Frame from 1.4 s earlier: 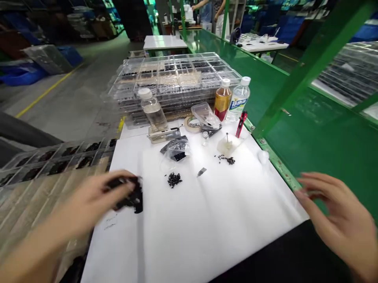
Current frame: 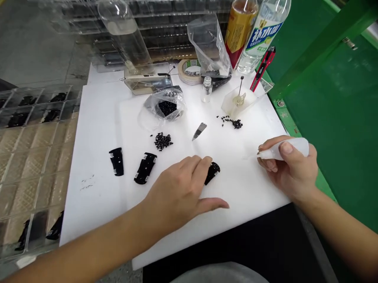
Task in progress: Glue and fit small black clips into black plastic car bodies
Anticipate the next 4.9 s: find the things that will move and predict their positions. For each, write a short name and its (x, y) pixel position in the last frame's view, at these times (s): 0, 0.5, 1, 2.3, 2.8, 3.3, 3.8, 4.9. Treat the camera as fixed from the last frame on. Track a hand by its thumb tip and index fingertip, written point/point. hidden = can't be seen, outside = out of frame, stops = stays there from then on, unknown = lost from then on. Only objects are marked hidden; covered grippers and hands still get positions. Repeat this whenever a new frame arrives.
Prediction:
black plastic car body: (211, 172) (221, 170) (226, 177) (227, 179) (227, 179) (225, 179) (228, 182) (220, 193)
white glue bottle with long nozzle: (286, 149) (272, 148) (274, 147) (261, 157) (258, 156) (286, 114) (274, 119) (274, 119)
metal tweezers: (200, 131) (200, 131) (200, 131) (200, 131) (200, 131) (200, 131) (200, 131) (169, 145)
left hand: (223, 204)/(209, 165) (228, 199)/(224, 179) (224, 197)/(230, 182) (226, 196)/(230, 177) (226, 196)/(230, 177) (224, 193)/(230, 177) (225, 198)/(229, 180) (218, 203)/(212, 216)
right hand: (276, 147)/(264, 150) (270, 141)/(254, 152) (260, 139)/(255, 153) (248, 156)/(240, 160) (248, 155)/(241, 162) (283, 112)/(287, 106) (277, 128)/(292, 107) (162, 152)/(157, 152)

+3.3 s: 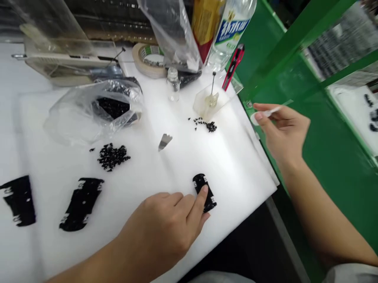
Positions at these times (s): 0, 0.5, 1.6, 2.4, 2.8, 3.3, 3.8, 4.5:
black plastic car body: (204, 193) (208, 195) (200, 212) (196, 215) (203, 210) (201, 205) (204, 208) (205, 208)
white glue bottle with long nozzle: (260, 117) (247, 122) stops
metal tweezers: (165, 141) (165, 141) (165, 158) (166, 163) (254, 211) (243, 231) (243, 199) (241, 201)
left hand: (205, 211)/(210, 190) (206, 216)/(209, 193) (199, 227)/(192, 243) (199, 232)/(182, 255) (199, 228)/(194, 235) (193, 234)/(194, 244) (200, 232)/(195, 238) (201, 234)/(195, 240)
right hand: (257, 114)/(259, 109) (254, 133)/(267, 110) (111, 176)/(102, 178) (109, 178)/(99, 180) (214, 200)/(208, 199) (206, 212)/(193, 211) (205, 202)/(199, 199) (202, 205)/(196, 199)

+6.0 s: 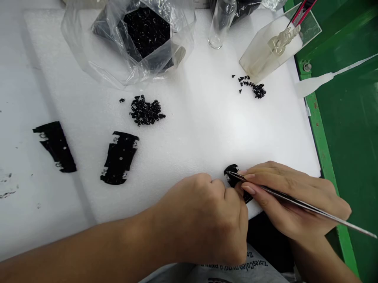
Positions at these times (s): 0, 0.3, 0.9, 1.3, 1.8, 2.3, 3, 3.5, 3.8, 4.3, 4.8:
metal tweezers: (300, 204) (294, 213) (302, 210) (298, 211) (294, 220) (302, 202) (298, 185) (295, 213) (305, 194) (298, 167) (297, 167)
left hand: (227, 205)/(226, 214) (231, 208)/(229, 215) (232, 207)/(227, 218) (230, 209)/(226, 220) (229, 208)/(226, 220) (233, 207)/(229, 212) (235, 205)/(230, 208) (227, 210)/(228, 220) (236, 206)/(232, 209) (233, 203)/(233, 199) (234, 203)/(234, 198)
right hand: (245, 185)/(247, 177) (244, 189)/(244, 180) (248, 186)/(247, 180) (245, 185)/(244, 181) (241, 193)/(242, 188) (247, 183)/(247, 176) (244, 181)/(245, 174) (242, 193)/(241, 182) (251, 182)/(254, 171) (251, 170)/(252, 163) (250, 174)/(253, 163)

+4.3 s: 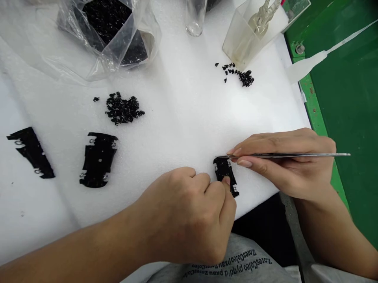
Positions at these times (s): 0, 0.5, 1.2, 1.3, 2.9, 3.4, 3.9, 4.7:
metal tweezers: (283, 156) (282, 157) (312, 91) (307, 87) (290, 99) (283, 98) (285, 90) (280, 82)
right hand: (238, 164)/(234, 156) (238, 167)/(235, 155) (267, 93)/(269, 86) (263, 86)/(263, 81) (246, 96)/(243, 92) (242, 97)/(236, 91) (244, 86)/(239, 86) (241, 89)/(241, 77)

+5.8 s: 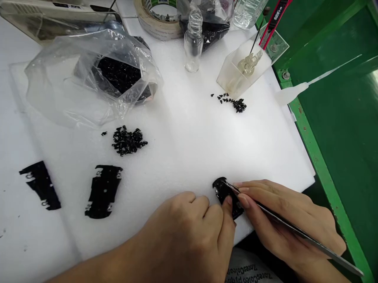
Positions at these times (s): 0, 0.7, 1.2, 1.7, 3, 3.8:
metal tweezers: (292, 228) (288, 186) (282, 181) (285, 182) (292, 186) (287, 184)
right hand: (246, 193)/(237, 193) (244, 180)/(242, 174) (239, 182)/(236, 175) (242, 183)/(238, 177) (247, 182)/(243, 180) (240, 185)/(237, 176)

